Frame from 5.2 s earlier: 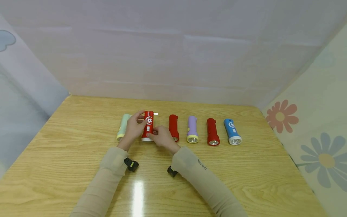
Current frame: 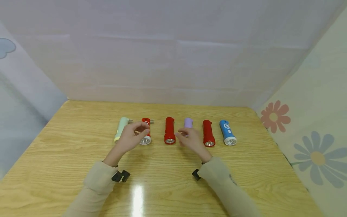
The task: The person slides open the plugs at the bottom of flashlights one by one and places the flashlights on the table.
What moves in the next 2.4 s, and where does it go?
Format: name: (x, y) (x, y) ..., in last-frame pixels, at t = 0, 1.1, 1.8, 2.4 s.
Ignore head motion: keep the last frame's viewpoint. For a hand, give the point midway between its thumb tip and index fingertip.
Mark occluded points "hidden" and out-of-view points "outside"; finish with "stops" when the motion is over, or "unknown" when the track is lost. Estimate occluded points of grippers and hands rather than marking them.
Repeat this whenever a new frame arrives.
left hand: (152, 130) (162, 125) (167, 119) (170, 117)
right hand: (180, 134) (173, 138) stops

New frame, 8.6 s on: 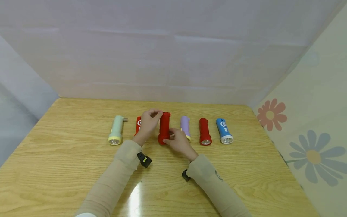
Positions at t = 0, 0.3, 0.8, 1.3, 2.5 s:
left hand: (166, 112) (167, 113) (167, 114) (166, 116) (166, 120)

